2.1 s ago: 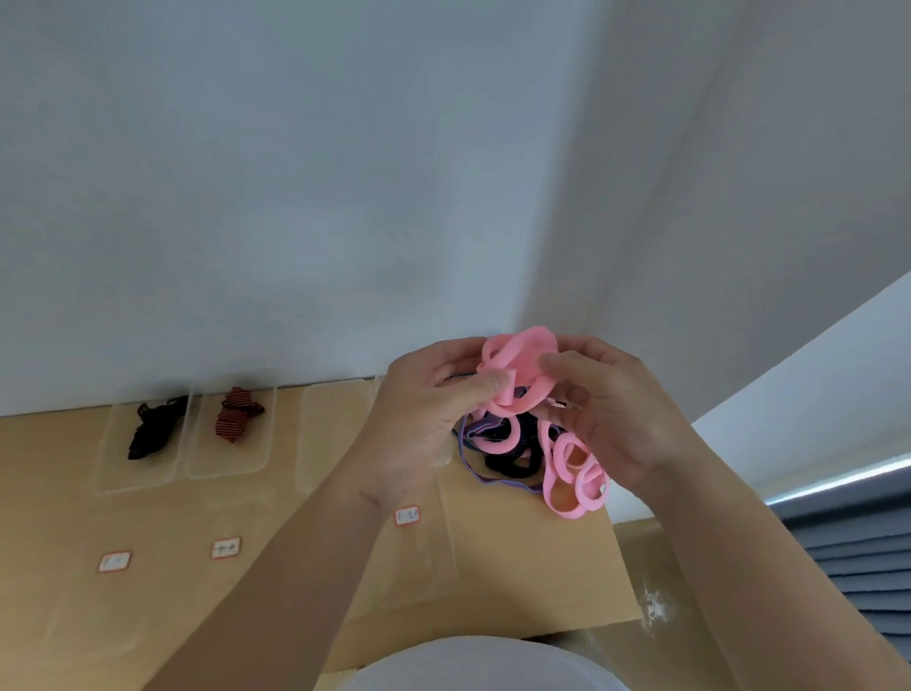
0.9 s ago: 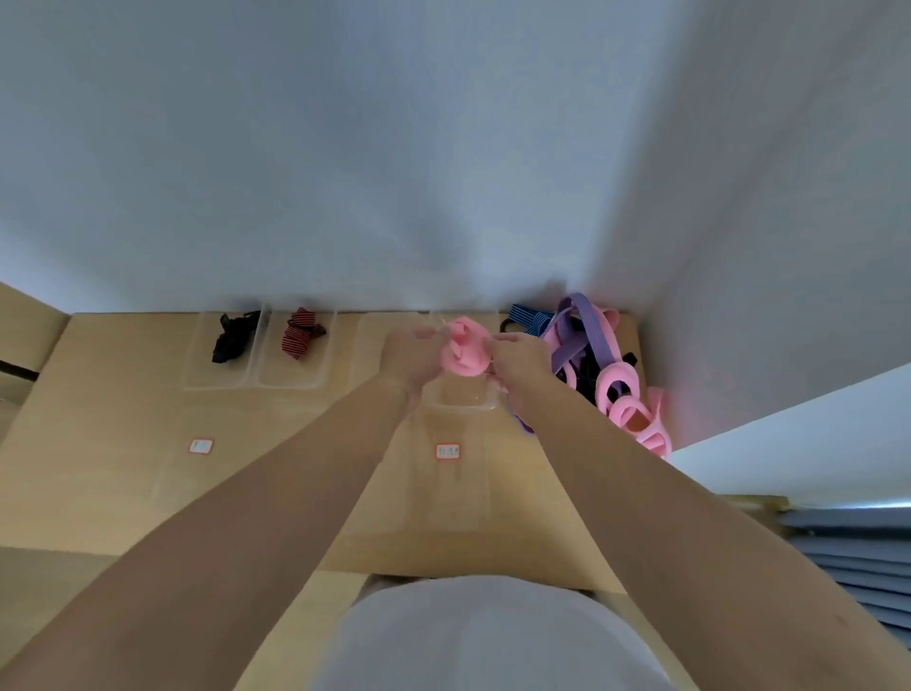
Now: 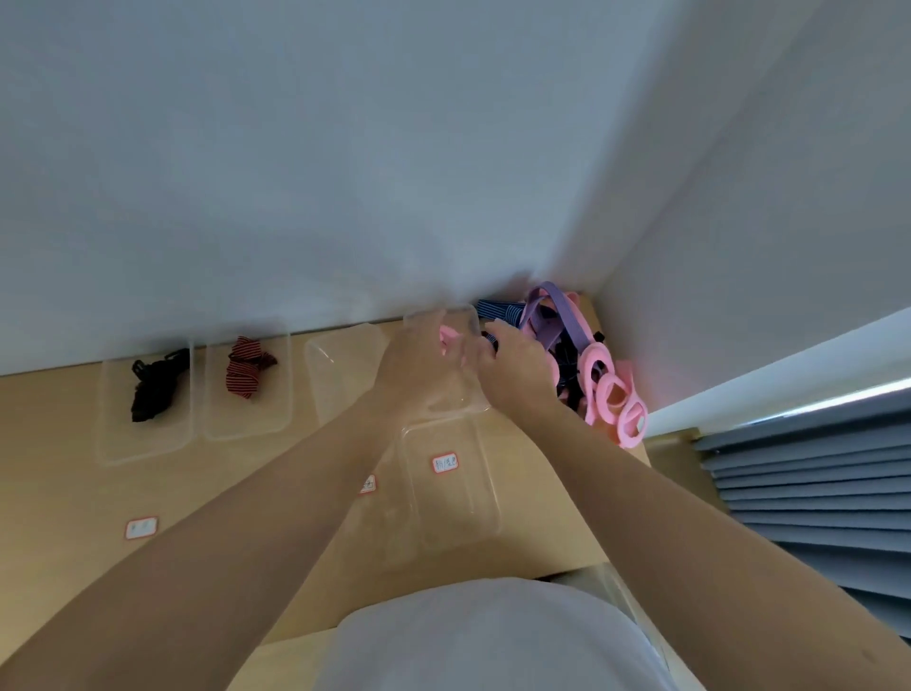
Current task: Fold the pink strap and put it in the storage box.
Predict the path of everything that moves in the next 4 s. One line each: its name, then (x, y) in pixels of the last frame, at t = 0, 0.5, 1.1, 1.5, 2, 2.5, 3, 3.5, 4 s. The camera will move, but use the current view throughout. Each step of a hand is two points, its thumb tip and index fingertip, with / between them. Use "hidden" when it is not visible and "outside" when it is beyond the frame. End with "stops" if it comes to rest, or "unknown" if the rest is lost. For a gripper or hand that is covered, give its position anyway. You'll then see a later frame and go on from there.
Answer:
pink strap with loop handles: (448, 339) (466, 357) stops
pink strap with loop handles: (622, 410) (622, 410) (649, 425) (642, 418) (629, 427) (609, 440) (619, 440) (603, 396) (630, 384)
left hand: (455, 344)/(463, 355) (580, 361)/(557, 349) (648, 438)/(626, 457) (650, 438)/(637, 443) (626, 437)/(630, 433) (604, 421)/(607, 433) (602, 431)/(610, 431) (576, 380)/(590, 370) (599, 345)/(605, 350)
right hand: (492, 339)/(488, 345) (663, 343)/(651, 357) (668, 439)/(660, 435) (647, 431)/(649, 423) (633, 438)/(637, 431) (613, 453)/(593, 430) (636, 429)/(626, 423) (631, 366)/(609, 381) (639, 317)/(599, 347)

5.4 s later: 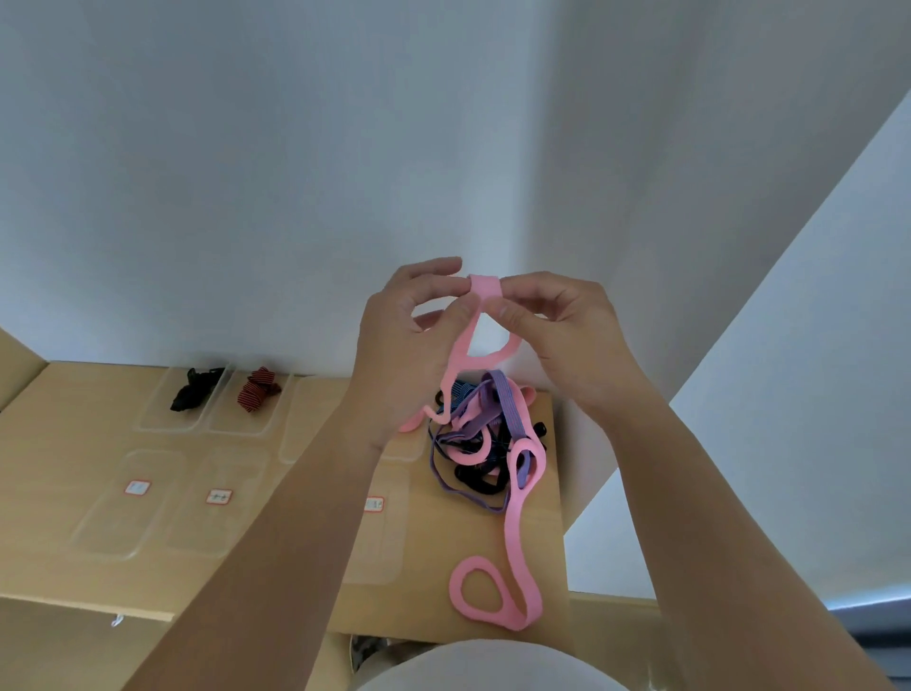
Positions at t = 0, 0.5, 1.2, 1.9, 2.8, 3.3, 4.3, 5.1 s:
pink strap with loop handles: (477, 321) (508, 325) (519, 333) (478, 311) (457, 319) (483, 331) (502, 327) (535, 367)
left hand: (469, 297)/(478, 286) (485, 285)/(499, 273) (500, 285)/(496, 275) (468, 265)/(468, 247) (459, 332)/(452, 302) (485, 361)/(500, 353) (496, 350)/(508, 349) (528, 327)/(540, 334)
right hand: (495, 301)/(489, 294) (510, 288)/(515, 284) (526, 282)/(537, 284) (485, 262)/(486, 251) (460, 258)/(469, 253) (488, 267)/(496, 262) (513, 257)/(518, 249) (556, 373)/(542, 366)

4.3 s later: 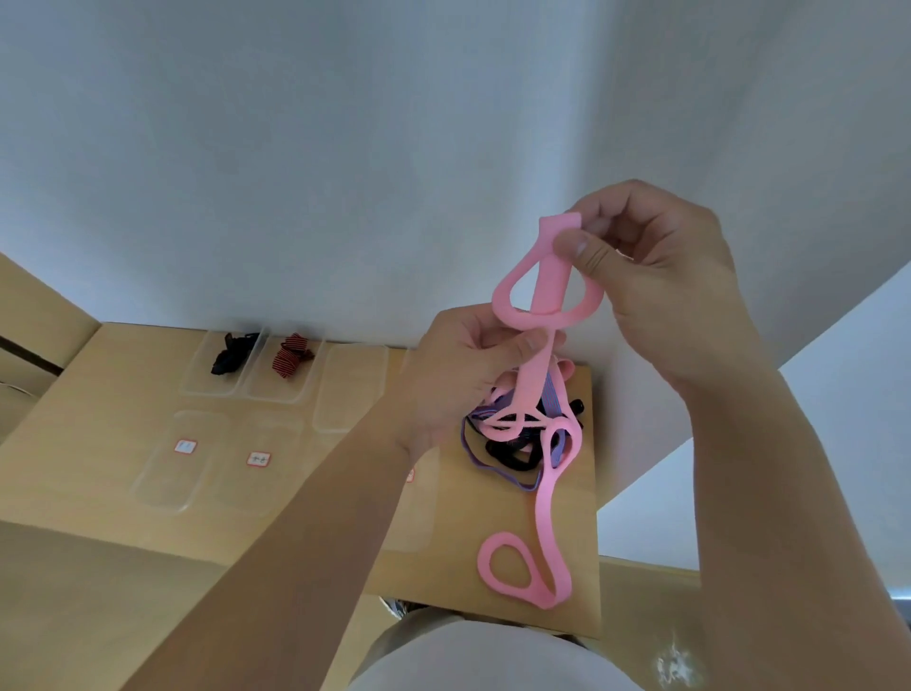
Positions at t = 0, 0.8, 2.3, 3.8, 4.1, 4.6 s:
pink strap with loop handles: (544, 313) (580, 359) (452, 315) (350, 352) (349, 347) (352, 332)
left hand: (535, 337)/(549, 335) (574, 313)/(587, 320) (456, 319)/(475, 249) (330, 380)/(363, 364) (337, 378)/(362, 353) (336, 365)/(339, 337)
right hand: (562, 234)/(568, 225) (604, 365)/(588, 359) (461, 358)/(438, 349) (389, 341)/(374, 342) (396, 356)/(370, 355) (390, 359)/(368, 368)

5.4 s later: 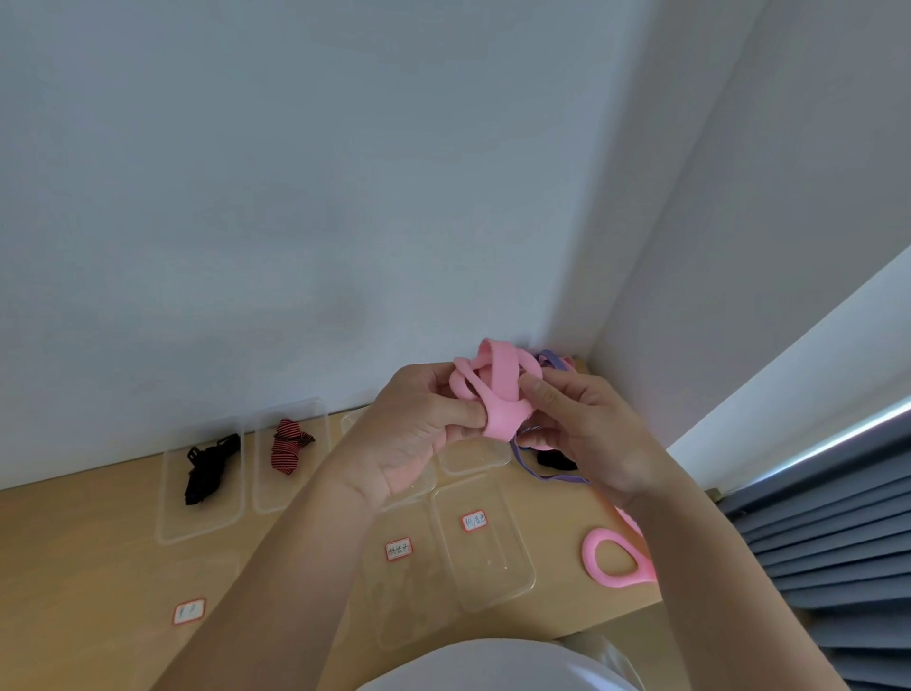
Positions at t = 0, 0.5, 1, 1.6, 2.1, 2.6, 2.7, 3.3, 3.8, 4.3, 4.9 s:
pink strap with loop handles: (497, 388) (484, 374) (473, 420) (476, 437) (467, 448) stops
pink strap with loop handles: (623, 544) (623, 544) (623, 544) (623, 544) (623, 544) (623, 544) (623, 544) (623, 544) (623, 544) (647, 494) (655, 436)
left hand: (489, 417)/(506, 378) (478, 386)/(469, 357) (465, 425)/(468, 399) (464, 428)/(465, 423) (462, 437)/(453, 448) (473, 426)/(453, 430) (471, 424)/(451, 423) (535, 426)/(514, 395) (586, 442)/(573, 454) (645, 460)/(636, 469) (632, 415)/(626, 397)
right hand: (526, 378)/(496, 390) (516, 384)/(507, 362) (494, 412)/(493, 405) (498, 468)/(488, 442) (486, 482)/(481, 469) (498, 461)/(480, 454) (506, 464)/(486, 454) (605, 422)/(604, 419) (649, 440)/(637, 441) (641, 466)/(625, 463) (642, 418)/(620, 392)

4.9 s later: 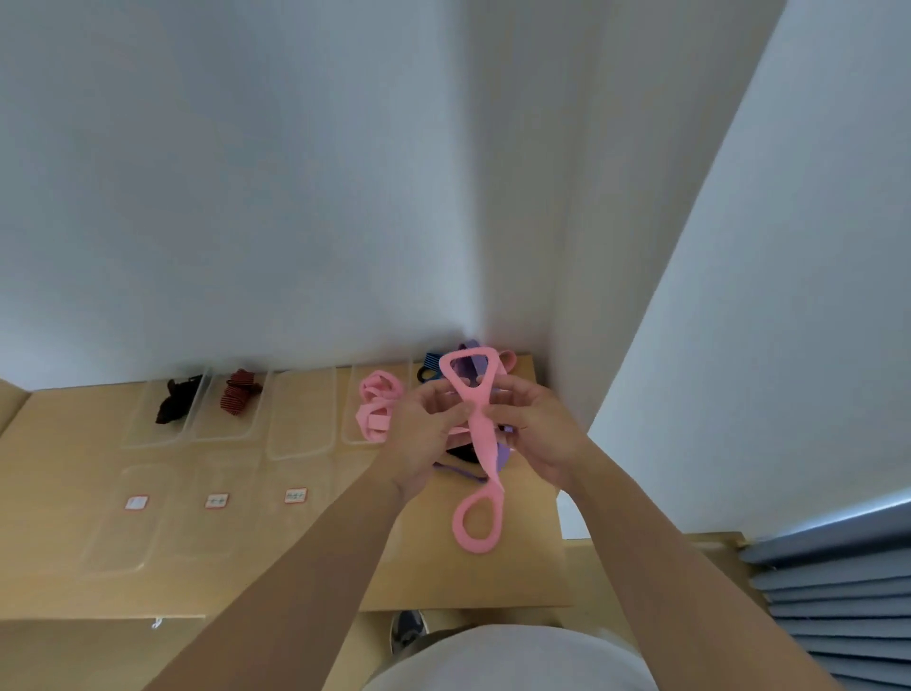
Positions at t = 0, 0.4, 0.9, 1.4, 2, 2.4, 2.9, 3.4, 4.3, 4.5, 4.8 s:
pink strap with loop handles: (483, 435) (326, 340) (54, 376) (9, 353) (32, 366) (12, 301) outside outside outside outside outside
left hand: (473, 411)/(475, 392) (407, 327)/(413, 305) (312, 298)/(296, 270) (239, 280)/(268, 270) (232, 270)/(232, 245) (266, 307)/(287, 286) (307, 341)/(318, 322) (322, 332)/(333, 349) (303, 310)/(331, 313) (299, 286)/(344, 310) (317, 340)/(352, 317)
right hand: (485, 416)/(471, 387) (426, 332)/(421, 297) (343, 283)/(334, 295) (293, 281)/(275, 273) (275, 271)/(258, 259) (284, 249)/(275, 240) (291, 226)/(275, 217) (281, 245)/(241, 231) (306, 366)/(320, 362) (310, 366)/(327, 361) (328, 365)/(327, 360)

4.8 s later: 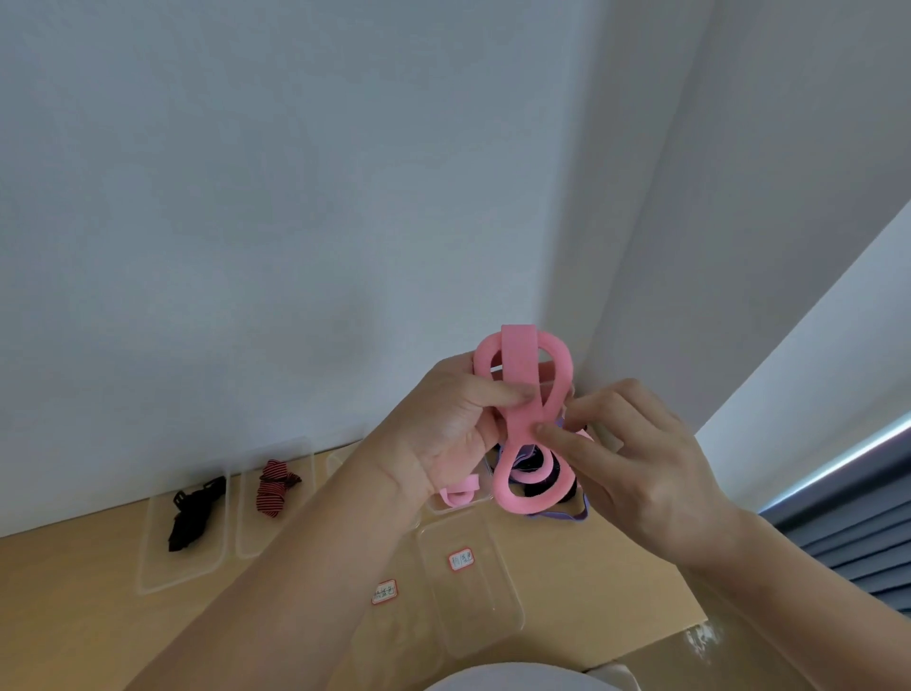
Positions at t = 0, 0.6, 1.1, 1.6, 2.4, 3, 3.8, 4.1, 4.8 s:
pink strap with loop handles: (525, 413) (509, 405) (509, 388) (491, 402) (486, 421) (493, 434) (490, 401) (467, 396) (457, 442)
left hand: (530, 395)/(546, 367) (507, 378)/(514, 347) (530, 408)/(539, 372) (481, 429)/(515, 377) (468, 462)/(500, 443) (499, 478)/(510, 464) (492, 394)/(492, 389) (460, 391)/(454, 390) (453, 432)/(452, 435)
right hand: (571, 417)/(548, 413) (575, 450)/(548, 444) (558, 391)/(550, 407) (544, 384)/(557, 407) (505, 370)/(509, 404) (504, 388)/(508, 405) (501, 371)/(503, 385) (487, 378)/(486, 388) (466, 482)/(468, 467)

